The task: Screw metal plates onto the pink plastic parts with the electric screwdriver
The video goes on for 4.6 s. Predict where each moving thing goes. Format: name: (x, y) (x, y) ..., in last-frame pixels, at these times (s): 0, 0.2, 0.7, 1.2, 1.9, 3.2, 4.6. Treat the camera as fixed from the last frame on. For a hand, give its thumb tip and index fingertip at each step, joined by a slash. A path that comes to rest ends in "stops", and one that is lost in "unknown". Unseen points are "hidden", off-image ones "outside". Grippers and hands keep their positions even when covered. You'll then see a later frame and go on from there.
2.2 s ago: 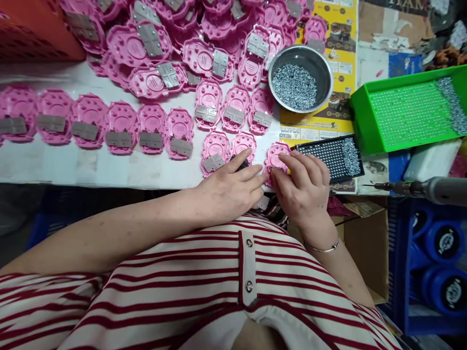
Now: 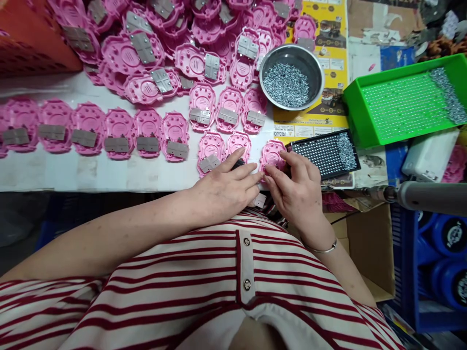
small gray metal plate: (239, 164) (238, 164) (238, 164) (267, 171) (266, 172) (238, 175) (267, 130)
left hand: (255, 192)/(257, 185) (254, 191)/(257, 185) (254, 193)/(254, 186) (262, 170)/(262, 163) (267, 172)/(264, 165) (236, 185)/(236, 174) (269, 131)/(272, 150)
right hand: (267, 180)/(267, 166) (266, 179)/(266, 166) (273, 173)/(275, 163) (301, 183)/(303, 175) (274, 189)/(276, 176) (275, 192)/(265, 184) (261, 167)/(274, 148)

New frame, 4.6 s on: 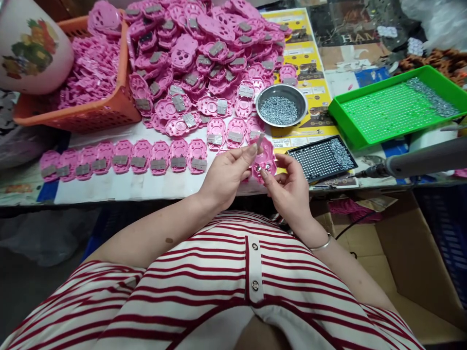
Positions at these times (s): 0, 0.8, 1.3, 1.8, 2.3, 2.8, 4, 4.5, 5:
left hand: (261, 141)/(266, 155) (269, 141)/(271, 158) (267, 140)/(272, 156) (270, 142)/(273, 159) (270, 144)/(274, 152) (271, 144)/(275, 157) (261, 138)/(262, 148) (274, 142)/(271, 162) (268, 146)/(270, 163)
right hand: (261, 171)/(272, 157) (263, 166)/(272, 162) (259, 168)/(269, 161) (260, 168)/(265, 168) (261, 168)/(266, 171) (262, 169)/(266, 172) (271, 171)/(282, 162) (265, 181)/(266, 169) (269, 179)/(263, 169)

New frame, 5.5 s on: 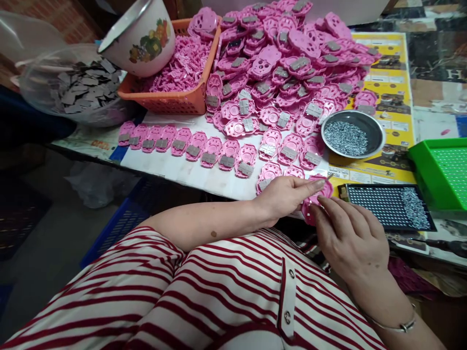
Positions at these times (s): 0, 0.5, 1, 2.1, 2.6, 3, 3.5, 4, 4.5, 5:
pink plastic shell: (317, 197) (318, 201) (325, 206) stops
small gray metal plate: (326, 178) (327, 182) (335, 196) (332, 195) (335, 194) (334, 194) (337, 194) stops
left hand: (327, 179)/(319, 201) (321, 184)/(321, 200) (356, 199)/(328, 216) (345, 196)/(318, 215) (345, 194)/(322, 213) (348, 195)/(326, 212) (347, 196)/(323, 215) (352, 199)/(327, 218) (361, 202)/(328, 218) (358, 201)/(327, 217)
right hand: (314, 213)/(312, 204) (303, 223)/(311, 209) (312, 226)/(315, 214) (313, 228)/(312, 223) (312, 225)/(312, 223) (311, 225)/(311, 220) (313, 227)/(314, 224) (313, 226)/(315, 225) (313, 225)/(312, 223) (310, 227)/(306, 220)

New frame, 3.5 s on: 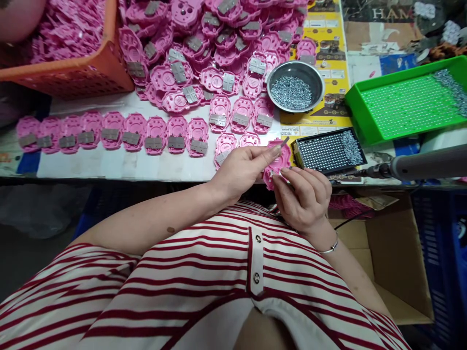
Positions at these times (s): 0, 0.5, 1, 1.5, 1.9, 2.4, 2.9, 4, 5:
pink plastic shell: (277, 162) (279, 162) (278, 161) (277, 159) (278, 158) (278, 157) (277, 158) (277, 168) (269, 173)
small gray metal plate: (284, 142) (284, 145) (283, 145) (282, 144) (282, 142) (284, 143) (282, 143) (278, 148) (278, 158)
left hand: (291, 141)/(276, 166) (294, 142)/(280, 168) (299, 141)/(280, 168) (297, 140)/(279, 167) (296, 139)/(277, 167) (294, 141)/(285, 163) (296, 139)/(280, 166) (287, 149)/(284, 159) unknown
right hand: (274, 182)/(272, 179) (274, 182)/(273, 179) (274, 181)/(271, 178) (272, 183)/(264, 177) (272, 179)/(270, 178) (274, 178)/(273, 179) (273, 179)/(270, 178) (289, 179)/(283, 178) (274, 198)/(259, 183)

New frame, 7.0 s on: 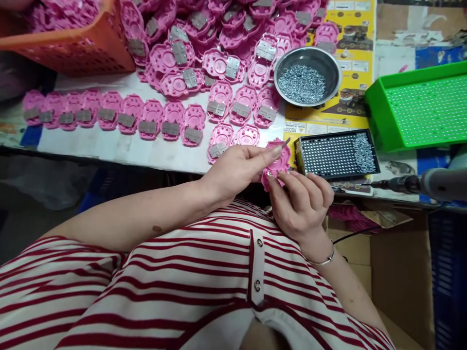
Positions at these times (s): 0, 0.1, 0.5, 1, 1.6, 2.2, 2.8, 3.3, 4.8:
pink plastic shell: (277, 163) (276, 163) (277, 161) (277, 162) (273, 165) (276, 168) (276, 168) (279, 168) (287, 189)
small gray metal plate: (285, 143) (284, 144) (289, 145) (288, 144) (282, 139) (280, 141) (282, 142) (281, 140) (283, 168)
left hand: (289, 145)/(278, 171) (289, 145)/(276, 172) (292, 148)/(282, 173) (287, 147)/(278, 173) (285, 137)/(281, 160) (283, 140)/(280, 159) (285, 143)/(282, 161) (288, 140)/(285, 159) (290, 171)/(283, 177)
right hand: (271, 186)/(267, 181) (271, 186)/(267, 182) (271, 182)/(271, 178) (273, 182)/(270, 177) (293, 180)/(295, 173) (292, 185)/(291, 180) (280, 187)/(282, 179) (306, 170)/(301, 168) (295, 192)/(285, 178)

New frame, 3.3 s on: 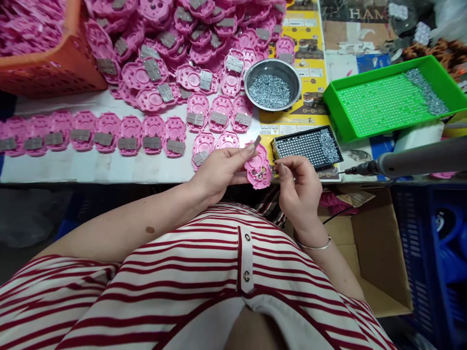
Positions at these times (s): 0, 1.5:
pink plastic shell: (258, 166) (268, 184)
small gray metal plate: (256, 142) (261, 166)
left hand: (261, 141)/(262, 158) (266, 168)/(263, 174)
right hand: (281, 165)/(277, 164) (275, 186)/(266, 175)

